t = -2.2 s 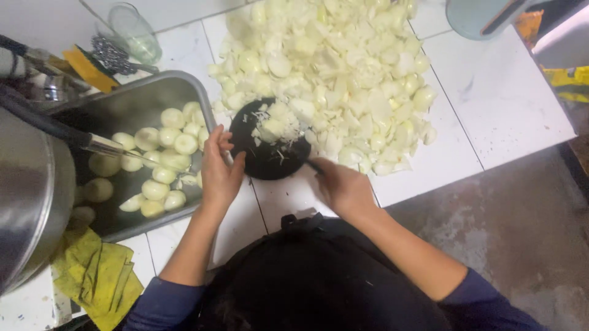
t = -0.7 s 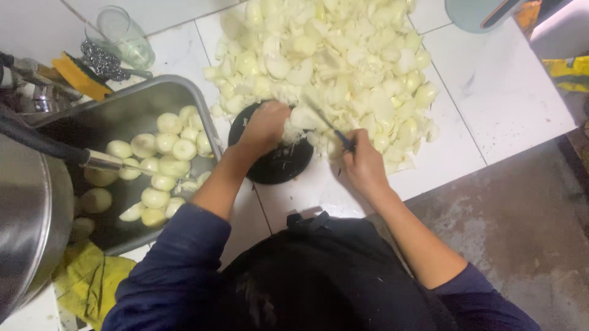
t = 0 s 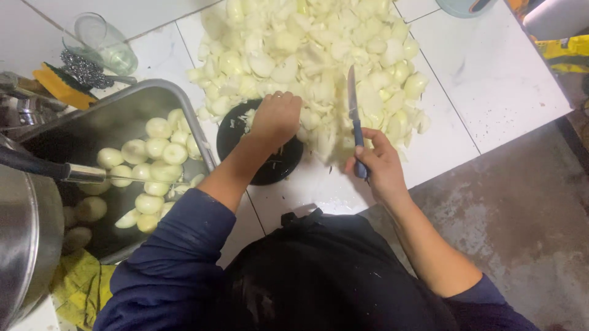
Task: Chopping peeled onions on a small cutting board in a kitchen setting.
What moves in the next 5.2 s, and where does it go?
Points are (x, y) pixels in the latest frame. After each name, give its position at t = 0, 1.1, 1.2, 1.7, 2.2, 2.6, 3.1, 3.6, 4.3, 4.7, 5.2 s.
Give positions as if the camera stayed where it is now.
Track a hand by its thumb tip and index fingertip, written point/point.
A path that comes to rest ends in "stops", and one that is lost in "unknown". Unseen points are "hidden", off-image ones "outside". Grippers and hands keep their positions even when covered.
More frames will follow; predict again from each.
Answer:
kitchen knife with dark blue handle: (356, 124) (274, 138) (275, 141) (275, 135) (272, 144) (267, 147) (263, 145) (259, 148) (257, 149) (252, 149) (259, 141)
small heap of diced onion: (304, 115) (276, 118) stops
left hand: (293, 111)/(296, 107) (251, 148)/(246, 128) (252, 145)/(250, 131) (250, 138)/(248, 133) (249, 137)/(249, 134) (244, 144)/(242, 132) (238, 142)/(238, 137) (239, 143)/(239, 137) (239, 141)/(236, 137) stops
right hand: (358, 148)/(356, 133) (294, 174)/(285, 143) (291, 176)/(284, 145) (290, 170)/(280, 138) (282, 171)/(274, 142) (282, 177)/(272, 148) (278, 177)/(268, 146) (276, 178)/(266, 146) (277, 182)/(266, 152) (269, 179)/(258, 148) (281, 174)/(267, 143)

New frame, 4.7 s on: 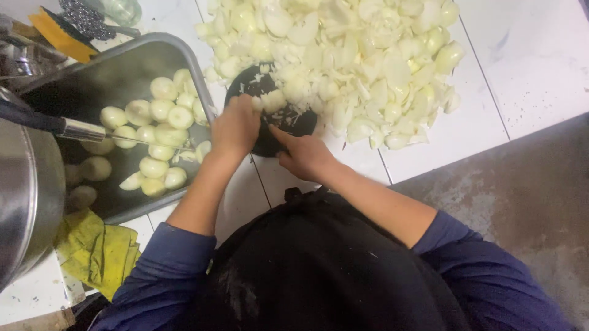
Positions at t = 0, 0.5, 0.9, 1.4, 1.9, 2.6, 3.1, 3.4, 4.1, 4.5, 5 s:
kitchen knife with dark blue handle: (268, 123) (277, 115) (271, 118) (267, 120) (264, 115) (290, 138) (314, 107) (314, 104) (319, 109) (329, 105) (319, 124)
small peeled onion piece: (268, 102) (269, 99) (269, 102) (269, 101) (268, 99) (270, 99) (265, 110) (268, 115) hidden hidden hidden
small heap of diced onion: (296, 89) (296, 89) (296, 89) (296, 89) (296, 89) (296, 89) (288, 96) (278, 104) (278, 110) (267, 109) (267, 109)
left hand: (256, 106)/(248, 106) (257, 110)/(250, 108) (256, 108)/(253, 108) (255, 114)/(253, 106) (250, 112)/(252, 103) (212, 102)/(202, 83) (240, 116)/(234, 100) (246, 110)/(244, 93) (273, 81)/(280, 75) (215, 90)/(211, 81) (226, 92)/(224, 91)
right hand: (284, 156)/(275, 123) (297, 151)/(284, 118) (292, 154)/(277, 126) (290, 158)/(275, 128) (282, 149)/(271, 119) (304, 162)/(298, 139) (326, 129)/(321, 109) (322, 131)/(321, 108) (336, 132)/(332, 116) (351, 137)/(349, 126) (329, 145)/(321, 137)

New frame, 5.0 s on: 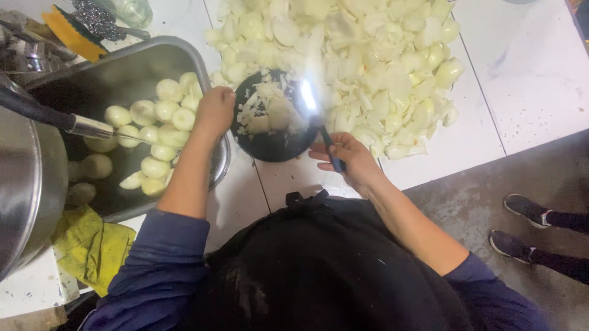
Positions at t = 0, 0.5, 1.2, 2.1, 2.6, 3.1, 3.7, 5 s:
kitchen knife with dark blue handle: (321, 127) (321, 127) (317, 129) (317, 134) (287, 149) (283, 149) (288, 127) (278, 137)
peeled onion half: hidden hidden hidden hidden (179, 152) (179, 151) (244, 135) (250, 127)
left hand: (231, 93)/(229, 92) (230, 94)/(230, 100) (225, 105)/(224, 95) (213, 164)/(210, 158) (186, 151)/(181, 142) (181, 156)/(177, 142) (250, 146)/(235, 124) (253, 126)/(254, 119)
right hand: (331, 148)/(323, 140) (332, 148)/(324, 138) (330, 149)/(324, 143) (333, 153)/(329, 148) (292, 167)/(291, 155) (298, 162)/(301, 150) (302, 142)/(298, 130) (292, 155)/(287, 139)

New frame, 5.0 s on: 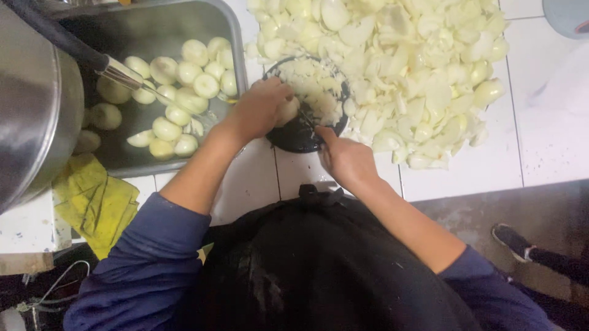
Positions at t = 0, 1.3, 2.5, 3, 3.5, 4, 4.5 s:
kitchen knife with dark blue handle: (314, 126) (311, 119) (305, 126) (305, 129) (335, 107) (339, 127) (315, 125)
left hand: (289, 109)/(291, 102) (276, 109)/(280, 98) (275, 119)/(275, 104) (276, 120)/(275, 105) (274, 118)/(280, 95) (285, 118)/(289, 100) (295, 119)/(283, 104)
right hand: (325, 147)/(323, 130) (325, 145)/(322, 124) (318, 156)/(313, 134) (321, 156)/(316, 137) (333, 144)/(339, 116) (354, 160)/(356, 132) (331, 158)/(324, 133)

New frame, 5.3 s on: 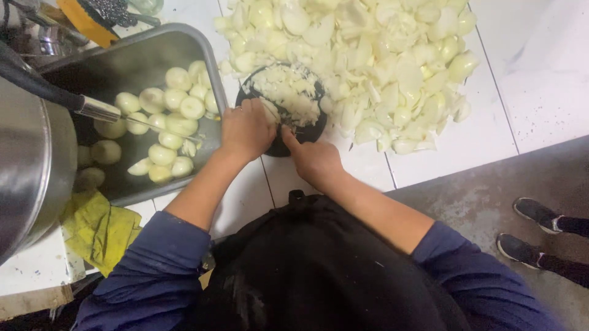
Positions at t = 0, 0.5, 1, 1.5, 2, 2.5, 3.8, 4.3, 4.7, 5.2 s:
kitchen knife with dark blue handle: (283, 124) (297, 116) (281, 127) (281, 126) (278, 125) (280, 130) (569, 87) (288, 130) (285, 129) (272, 117)
right hand: (304, 156)/(286, 128) (315, 144)/(312, 120) (304, 160)/(287, 133) (300, 160)/(289, 128) (301, 152)/(285, 129) (306, 166)/(290, 136) (532, 118)/(543, 106) (310, 159)/(301, 132) (310, 171)/(292, 134) (296, 149)/(278, 120)

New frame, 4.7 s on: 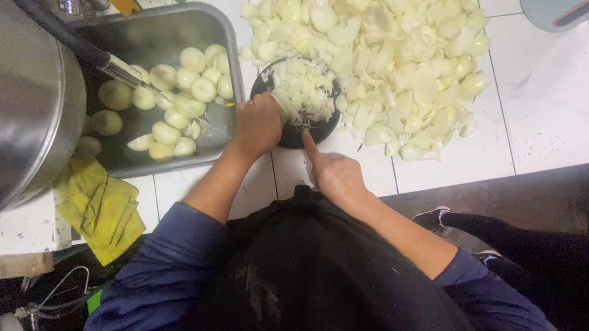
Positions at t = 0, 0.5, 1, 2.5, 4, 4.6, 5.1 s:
kitchen knife with dark blue handle: (301, 126) (288, 113) (292, 128) (288, 108) (301, 145) (305, 140) (308, 140)
left hand: (278, 117)/(269, 105) (272, 116)/(268, 104) (274, 114)/(267, 102) (270, 121)/(260, 94) (162, 165)/(141, 145) (66, 252)/(37, 252) unknown
right hand: (320, 171)/(308, 132) (307, 148)/(293, 116) (312, 165)/(298, 131) (304, 142)/(297, 109) (324, 171)/(318, 149) (327, 170)/(322, 146) (329, 171)/(324, 146)

